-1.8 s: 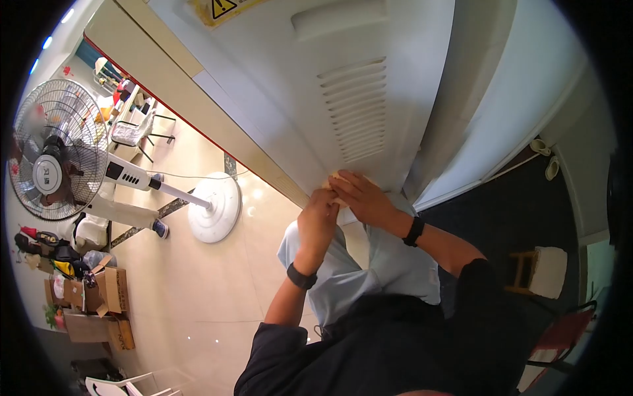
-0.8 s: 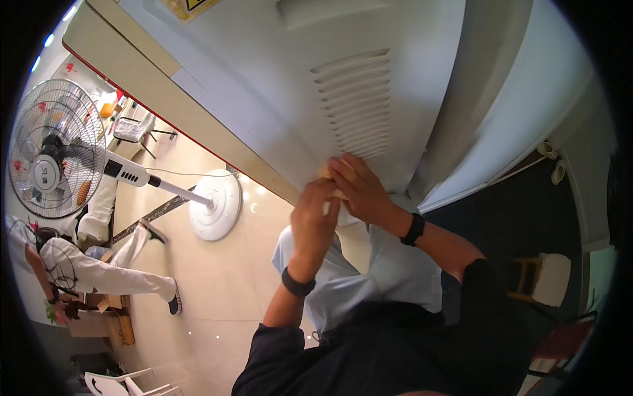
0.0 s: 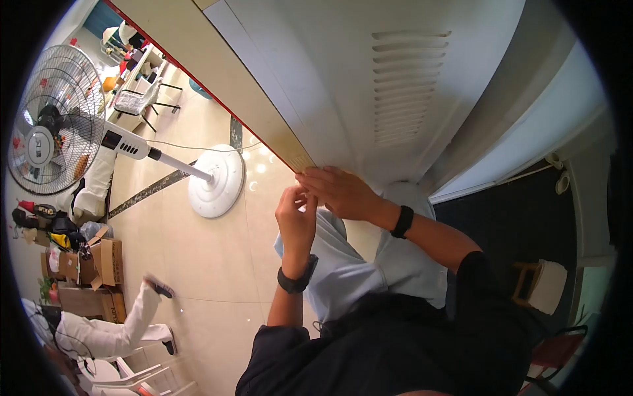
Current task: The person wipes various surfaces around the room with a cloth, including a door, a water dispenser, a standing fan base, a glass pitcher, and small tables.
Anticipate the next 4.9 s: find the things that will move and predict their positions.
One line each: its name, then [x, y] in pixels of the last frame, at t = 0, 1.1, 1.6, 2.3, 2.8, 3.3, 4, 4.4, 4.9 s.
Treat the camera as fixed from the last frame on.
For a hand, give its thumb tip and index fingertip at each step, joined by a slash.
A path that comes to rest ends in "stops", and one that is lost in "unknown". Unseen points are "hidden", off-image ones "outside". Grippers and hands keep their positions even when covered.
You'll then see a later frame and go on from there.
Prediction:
orange-yellow cloth: [305, 184] [359, 178] [367, 170] hidden hidden hidden hidden hidden hidden
left hand: [312, 193]/[308, 189] [360, 185]/[355, 179] [368, 187]/[365, 177] unknown
right hand: [318, 198]/[302, 183] [365, 184]/[353, 172] [381, 182]/[363, 166] unknown

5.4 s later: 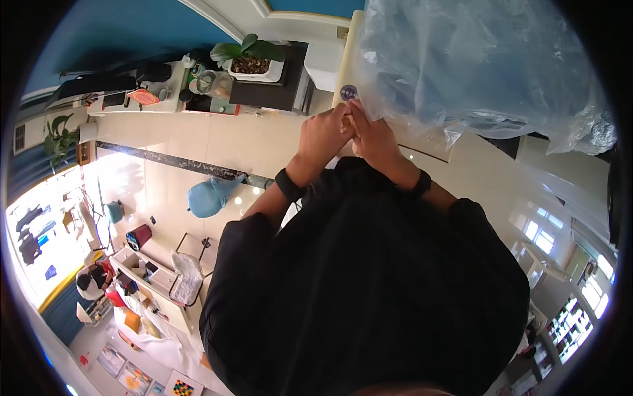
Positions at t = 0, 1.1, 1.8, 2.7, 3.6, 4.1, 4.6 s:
orange-yellow cloth: [347, 119] [344, 104] [315, 94] [396, 149] [371, 124] [375, 125] [345, 104]
left hand: [351, 124]/[346, 113] [347, 104]/[340, 96] [313, 100]/[312, 88] [386, 141]/[386, 132] [370, 123]/[366, 110] [367, 122]/[362, 114] [343, 101]/[349, 92]
right hand: [356, 134]/[352, 103] [350, 115]/[346, 86] [317, 99]/[314, 78] [393, 152]/[391, 141] [367, 124]/[369, 106] [373, 127]/[375, 107] [346, 113]/[355, 88]

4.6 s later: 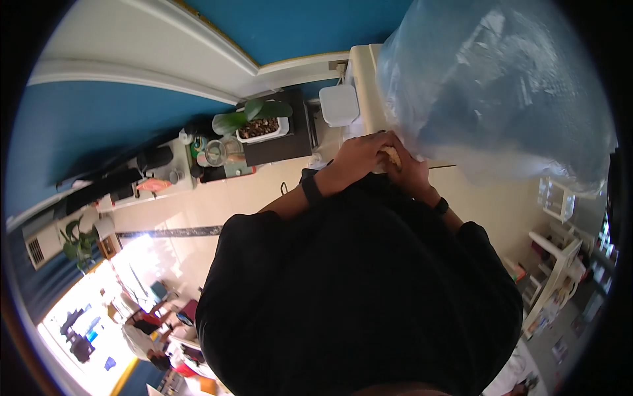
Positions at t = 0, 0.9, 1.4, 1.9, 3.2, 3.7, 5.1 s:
orange-yellow cloth: [389, 155] [375, 148] [374, 149] [342, 174] [264, 156] [289, 155] [264, 155]
left hand: [388, 155]/[390, 144] [371, 147]/[378, 139] [371, 149]/[377, 140] [335, 174]/[343, 165] [256, 170]/[255, 157] [282, 166]/[283, 157] [253, 167]/[252, 163]
right hand: [389, 160]/[390, 135] [372, 150]/[387, 134] [371, 151]/[385, 135] [339, 178]/[346, 163] [259, 166]/[255, 155] [285, 163]/[283, 152] [253, 164]/[252, 154]

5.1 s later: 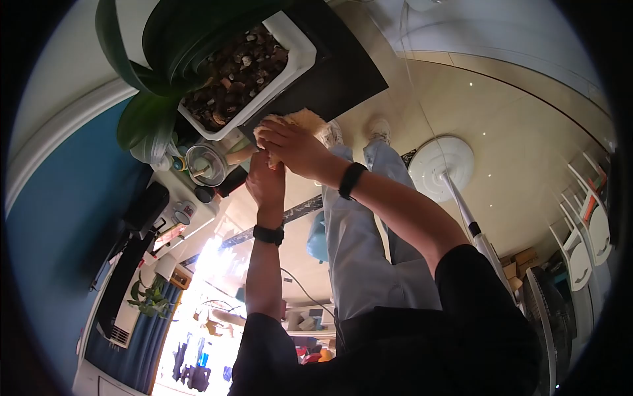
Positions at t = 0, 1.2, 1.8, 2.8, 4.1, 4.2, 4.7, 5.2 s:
orange-yellow cloth: [289, 129] [358, 73] [311, 113] [313, 125] [365, 163] [369, 160] [406, 148] [429, 169]
blue elephant-shaped stool: [318, 241] [318, 241] [318, 241] hidden [343, 222] [345, 222] [365, 208] [374, 198]
left hand: [279, 160]/[271, 155] [345, 93]/[335, 87] [295, 143]/[291, 138] [304, 149]/[296, 149] [358, 168]/[356, 162] [363, 165]/[361, 159] [399, 148]/[398, 140] [421, 167]/[424, 161]
right hand: [275, 158]/[260, 141] [354, 87]/[332, 71] [296, 144]/[287, 129] [299, 148]/[291, 139] [351, 196]/[351, 190] [356, 197]/[354, 193] [386, 181]/[383, 177] [418, 169]/[417, 170]

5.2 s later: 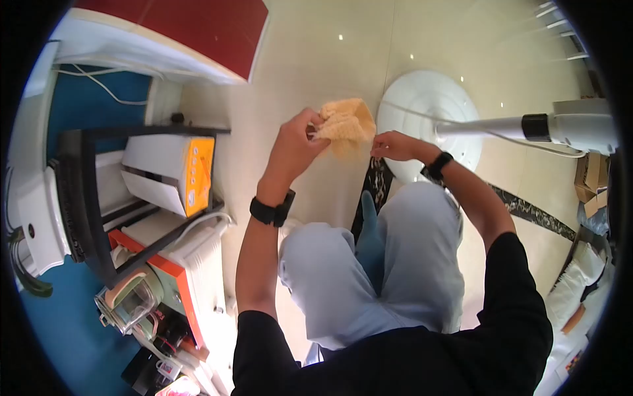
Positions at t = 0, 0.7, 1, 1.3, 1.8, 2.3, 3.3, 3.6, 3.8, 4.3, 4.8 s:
orange-yellow cloth: [345, 124] [578, 177] hidden [593, 189] [597, 187] hidden [597, 158] hidden [595, 159] [594, 161] [525, 143]
left hand: [330, 138]/[319, 124] [556, 195]/[582, 189] unknown
right hand: [372, 153]/[378, 155] [536, 208]/[586, 181] unknown

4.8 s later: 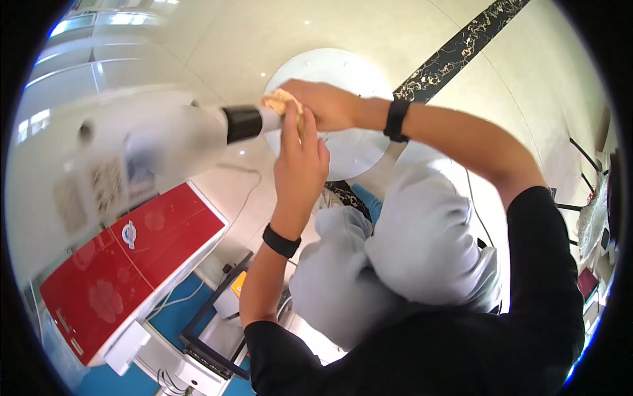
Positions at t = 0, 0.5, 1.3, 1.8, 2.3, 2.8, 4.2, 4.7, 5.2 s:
orange-yellow cloth: [283, 103] [324, 144] [341, 149] [358, 89] [352, 156] [364, 94] [327, 138] [345, 174] [332, 150]
left hand: [317, 138]/[308, 106] [341, 159]/[331, 152] [353, 161]/[345, 150] [371, 106]/[366, 90] [363, 166]/[357, 154] [372, 106]/[373, 97] [336, 148]/[330, 140] [352, 183]/[347, 175] [337, 157]/[336, 151]
right hand: [290, 123]/[272, 101] [337, 156]/[326, 141] [354, 155]/[343, 147] [373, 97]/[364, 86] [363, 155]/[362, 153] [380, 102]/[375, 94] [338, 142]/[336, 138] [356, 173]/[356, 172] [346, 148]/[343, 145]

